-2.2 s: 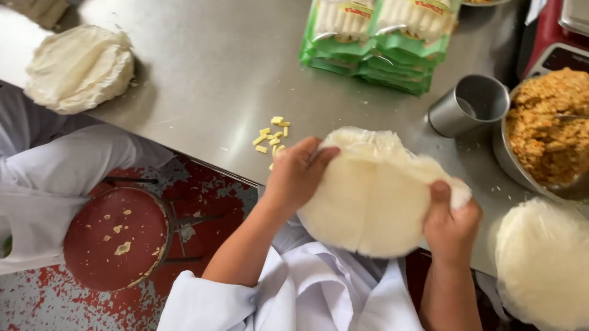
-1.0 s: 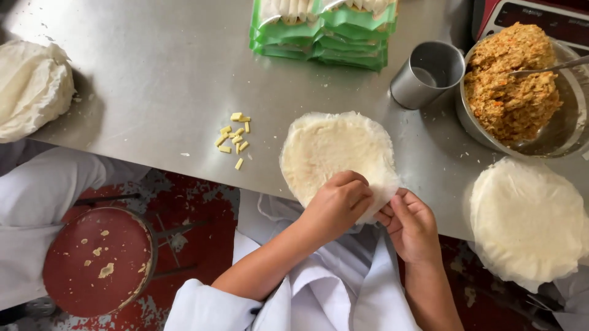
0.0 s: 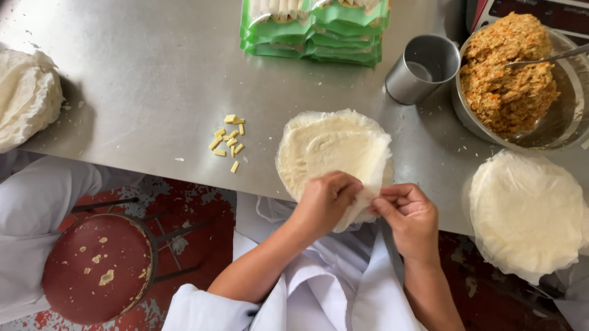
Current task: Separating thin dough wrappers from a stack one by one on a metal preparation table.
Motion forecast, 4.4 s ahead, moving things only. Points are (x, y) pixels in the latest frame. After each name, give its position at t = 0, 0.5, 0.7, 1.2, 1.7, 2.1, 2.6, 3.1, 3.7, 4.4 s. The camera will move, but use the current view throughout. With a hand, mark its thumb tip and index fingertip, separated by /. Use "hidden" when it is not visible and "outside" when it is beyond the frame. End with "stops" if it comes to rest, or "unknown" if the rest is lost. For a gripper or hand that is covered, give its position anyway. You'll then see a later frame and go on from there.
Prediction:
thin round dough wrapper: (344, 173) (345, 179) (348, 178) (356, 204) (372, 208) (418, 192) (446, 203) (533, 215) stops
thin round dough wrapper: hidden hidden hidden hidden hidden (333, 174) (348, 159) (346, 162) (349, 170) (353, 172)
left hand: (360, 187)/(356, 190) (379, 192)/(365, 169) (361, 180)/(351, 170) (372, 197)/(369, 173) (351, 188)/(363, 175) (299, 133)/(301, 144) (439, 206)/(456, 167) (369, 187)/(369, 190) (374, 196)/(374, 199) (372, 201)/(373, 200)
right hand: (375, 202)/(385, 192) (378, 188)/(373, 188) (389, 194)/(384, 196) (380, 190)/(375, 183) (406, 197)/(397, 182) (481, 177)/(460, 186) (481, 187)/(481, 181) (457, 212)/(441, 208) (388, 200)/(387, 198) (391, 203)/(392, 206)

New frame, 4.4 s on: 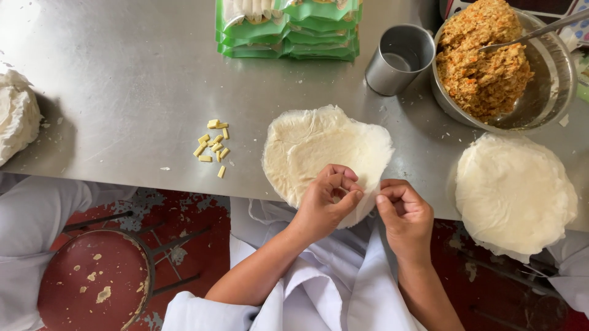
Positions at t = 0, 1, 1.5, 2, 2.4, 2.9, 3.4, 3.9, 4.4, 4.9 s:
thin round dough wrapper: (337, 167) (335, 178) (344, 198) (372, 198) (411, 189) (421, 186) (518, 195) stops
thin round dough wrapper: hidden hidden hidden hidden (336, 183) (337, 172) (322, 163) (326, 163) (336, 167) (396, 197)
left hand: (359, 195)/(360, 194) (339, 184)/(347, 171) (331, 180)/(343, 166) (359, 170)/(355, 170) (300, 140)/(304, 152) (357, 160)/(366, 150) (354, 188)/(348, 184) (358, 207)/(342, 203) (278, 155)/(269, 167) (322, 148)/(318, 153)
right hand: (378, 196)/(379, 198) (374, 186)/(380, 171) (391, 186)/(388, 181) (406, 177)/(396, 181) (462, 167)/(450, 172) (436, 185)/(428, 168) unknown

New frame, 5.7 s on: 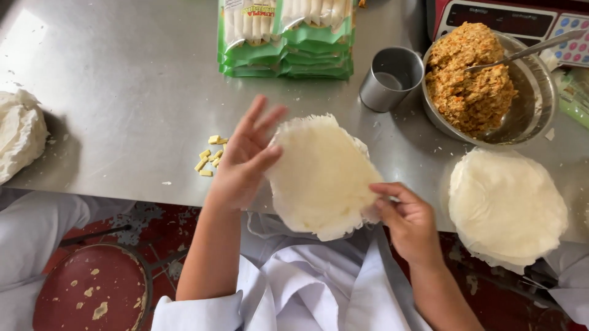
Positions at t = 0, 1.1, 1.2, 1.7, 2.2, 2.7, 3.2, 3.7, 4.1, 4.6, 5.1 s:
thin round dough wrapper: (322, 179) (318, 176) (317, 176) (319, 186) (319, 204) (329, 212) (295, 189) (193, 192) (396, 192) (502, 202) (502, 202)
thin round dough wrapper: hidden hidden hidden hidden hidden hidden (366, 187) (343, 177) (326, 169) (354, 178) (356, 177)
left hand: (271, 147)/(264, 101) (337, 222)/(340, 221) (340, 220)/(335, 212) (335, 206)/(339, 195) (328, 200)/(331, 194) (315, 185)/(325, 174) (276, 156)/(269, 170) (157, 159)/(166, 159) (365, 205)/(370, 178) (375, 207)/(371, 209) (385, 230)/(371, 227)
right hand: (382, 205)/(377, 187) (359, 206)/(358, 205) (356, 207)/(355, 206) (350, 203)/(357, 190) (345, 201)/(351, 188) (364, 186)/(359, 182) (397, 166)/(392, 177) (341, 178)/(340, 157) (420, 192)/(425, 174) (461, 215)/(448, 211) (396, 211)/(390, 213)

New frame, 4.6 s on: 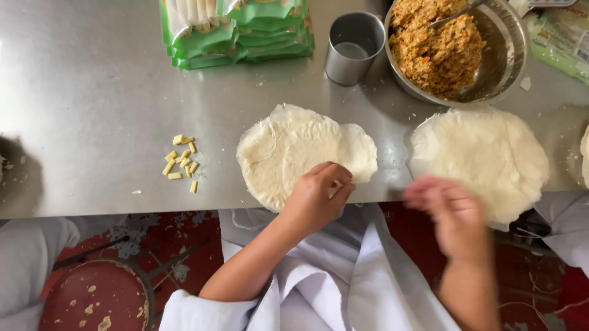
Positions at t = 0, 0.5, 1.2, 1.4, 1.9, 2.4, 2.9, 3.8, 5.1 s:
left hand: (351, 188)/(347, 190) (362, 210)/(348, 209) (352, 192)/(360, 188) (352, 192)/(359, 187) (354, 193)/(354, 194) (354, 201)/(350, 197) (353, 208)/(355, 212) (357, 203)/(356, 204) (347, 202)/(346, 201)
right hand: (438, 185)/(425, 182) (376, 188)/(370, 191) (369, 189)/(365, 191) (369, 190)/(365, 191) (360, 191)/(358, 198) (372, 189)/(368, 192) (378, 190)/(375, 195) (363, 199)/(361, 202) (353, 199)/(353, 204)

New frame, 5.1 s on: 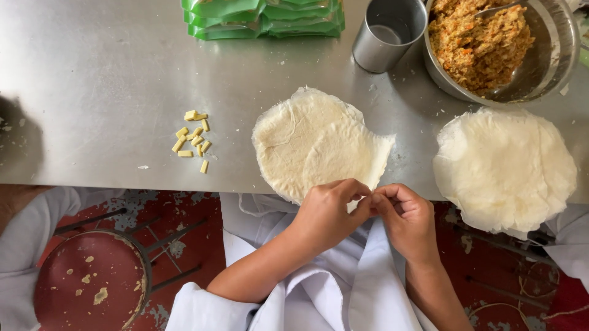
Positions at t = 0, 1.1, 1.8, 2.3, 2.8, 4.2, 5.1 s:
thin round dough wrapper: (345, 158) (341, 165) (350, 164) (360, 182) (368, 184) (378, 178) (512, 173)
left hand: (364, 198)/(362, 196) (360, 183)/(349, 183) (350, 171)/(369, 156) (351, 163)/(363, 160) (363, 172)/(367, 159) (374, 167)/(385, 143) (350, 175)/(349, 176)
right hand: (370, 195)/(369, 201) (385, 192)/(385, 196) (384, 171)/(395, 156) (383, 170)/(383, 156) (384, 184)/(396, 169) (398, 170)/(401, 144) (369, 163)/(356, 155)

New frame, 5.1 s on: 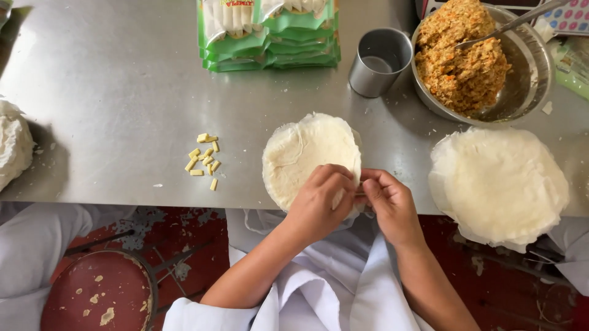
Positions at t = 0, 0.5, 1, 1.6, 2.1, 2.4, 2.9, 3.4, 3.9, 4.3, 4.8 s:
thin round dough wrapper: (313, 163) (313, 169) (318, 170) (331, 181) (327, 183) (395, 185) (349, 165) (499, 183) stops
thin round dough wrapper: hidden hidden hidden hidden hidden (258, 177) (309, 168) (324, 164) (326, 166) stops
left hand: (350, 190)/(348, 191) (342, 186)/(337, 189) (338, 193)/(338, 200) (335, 185)/(335, 170) (336, 182)/(337, 181) (208, 158)/(215, 170) (277, 143)/(277, 127) (366, 192)/(359, 193) (364, 200)/(360, 203) (365, 205)/(361, 200) (362, 196)/(358, 201)
right hand: (367, 178)/(355, 171) (346, 200)/(342, 194) (358, 194)/(354, 194) (363, 183)/(372, 170) (358, 173)/(360, 180) (438, 165)/(431, 177) (401, 154)/(390, 143) (387, 204)/(373, 191) (387, 191)/(376, 189) (382, 192)/(376, 195) (370, 195)/(367, 201)

